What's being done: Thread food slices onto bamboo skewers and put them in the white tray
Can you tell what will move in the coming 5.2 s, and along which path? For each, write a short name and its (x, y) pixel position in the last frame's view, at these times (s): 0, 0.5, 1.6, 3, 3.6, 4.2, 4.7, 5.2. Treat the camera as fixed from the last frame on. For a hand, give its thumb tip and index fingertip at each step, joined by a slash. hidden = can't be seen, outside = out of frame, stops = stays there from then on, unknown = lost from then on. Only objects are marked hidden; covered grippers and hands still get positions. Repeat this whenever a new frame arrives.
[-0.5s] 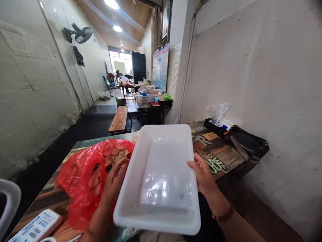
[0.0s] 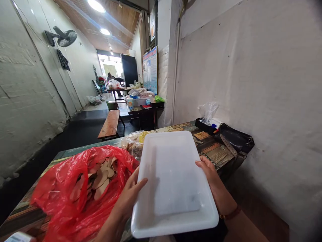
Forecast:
white plastic tray: (172, 180) (184, 150) (189, 144) (186, 155) (157, 214) (152, 226) (153, 223) (152, 217)
white paper tissue: hidden hidden hidden hidden (146, 179) (139, 229) (139, 196) hidden
left hand: (149, 177)/(147, 164) (171, 148)/(170, 142) (179, 149)/(174, 145) (168, 165)/(165, 149) outside/(122, 207) outside/(115, 218) outside/(114, 225) outside/(118, 220)
right hand: (195, 162)/(198, 164) (200, 141)/(200, 144) (217, 133)/(216, 131) unknown

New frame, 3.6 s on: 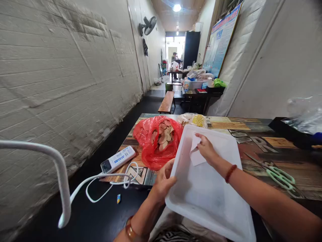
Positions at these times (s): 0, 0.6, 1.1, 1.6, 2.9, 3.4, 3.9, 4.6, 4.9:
white plastic tray: (210, 180) (204, 185) (204, 184) (204, 180) (206, 184) (207, 188) (206, 182) (209, 192) (208, 190)
white paper tissue: (197, 151) (188, 180) (188, 159) hidden (185, 162) (193, 148) (193, 150) (193, 154) (182, 174)
left hand: (180, 178)/(182, 159) (175, 182)/(177, 163) (173, 190)/(177, 166) (176, 182)/(178, 165) (175, 184)/(178, 166) (173, 186)/(179, 168) (179, 180)/(180, 165) (176, 187)/(183, 170) (174, 187)/(181, 169)
right hand: (198, 145)/(195, 135) (180, 204)/(173, 208) (191, 154)/(188, 154) unknown

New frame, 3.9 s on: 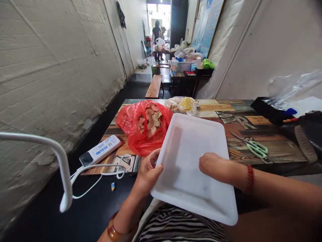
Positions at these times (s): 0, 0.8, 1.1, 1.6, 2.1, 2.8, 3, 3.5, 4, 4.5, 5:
white plastic tray: (195, 163) (197, 172) (197, 170) (201, 174) (202, 171) (202, 169) (201, 168) (200, 167) (203, 168) (194, 173) (198, 166)
white paper tissue: (182, 135) (182, 138) (171, 158) (183, 145) (197, 130) (182, 145) (183, 144) (166, 151) (164, 152) (162, 154) (139, 189)
left hand: (167, 165)/(168, 151) (164, 172)/(171, 155) (163, 172)/(169, 154) (168, 172)/(172, 155) (171, 167)/(173, 151) (171, 170)/(176, 150) (170, 172)/(176, 149) (170, 166)/(174, 151) (167, 173)/(175, 152) (168, 160)/(168, 150) (136, 188)/(139, 188)
right hand: (207, 169)/(205, 174) (182, 141)/(179, 140) (173, 171)/(165, 163) (192, 138)/(186, 139) (197, 134)/(191, 133) (183, 149)/(176, 150) (190, 144)/(185, 141) (161, 152)/(159, 154) (191, 126)/(188, 125) (166, 159)/(156, 156) (162, 157)/(157, 153)

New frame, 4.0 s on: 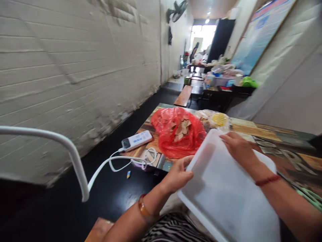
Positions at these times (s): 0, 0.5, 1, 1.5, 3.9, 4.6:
white plastic tray: (232, 188) (228, 187) (229, 183) (229, 181) (254, 137) (254, 137)
white paper tissue: (194, 157) (192, 158) (158, 183) hidden hidden hidden
left hand: (193, 178)/(204, 161) (197, 166)/(198, 157) (157, 180)/(157, 182) unknown
right hand: (223, 141)/(219, 138) (197, 164)/(188, 158) (190, 161)/(185, 155) (190, 157)/(184, 153) unknown

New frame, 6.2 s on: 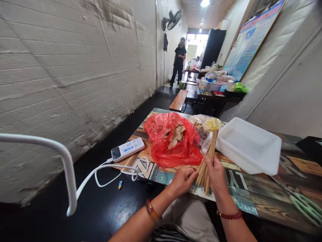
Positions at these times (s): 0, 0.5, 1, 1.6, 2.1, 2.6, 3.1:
red plastic bag of food slices: (172, 138) (172, 138) (172, 138) (172, 138) (173, 137) (174, 140) (172, 148)
bundle of bamboo skewers: (208, 160) (214, 161) (220, 162) (234, 170) stops
single bamboo skewer: hidden (203, 174) (189, 162) (191, 170) (184, 170) stops
left hand: (198, 173)/(192, 182) (193, 186)/(187, 192) (173, 164)/(176, 165) (181, 158)/(183, 156) (173, 141)/(175, 134) (161, 132)/(156, 120) (160, 133)/(154, 126)

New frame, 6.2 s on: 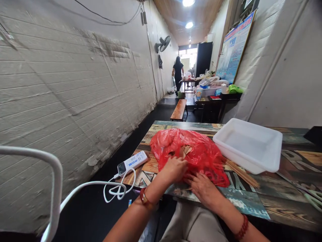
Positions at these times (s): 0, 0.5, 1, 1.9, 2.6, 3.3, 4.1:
single bamboo skewer: (185, 178) (185, 178) (185, 178) (192, 157) (197, 153) (192, 155) (188, 157)
beige food slice: hidden hidden hidden (176, 155) (182, 149) (181, 147) (181, 147)
left hand: (185, 166)/(187, 164) (167, 173)/(169, 162) (170, 173)/(172, 165) (176, 156)/(177, 152) (182, 151)/(182, 152) (182, 147)/(181, 143) (181, 148)/(180, 143)
right hand: (193, 188)/(184, 181) (195, 169)/(191, 163) (200, 172)/(194, 165) (188, 155)/(184, 150) (194, 154)/(190, 148) unknown

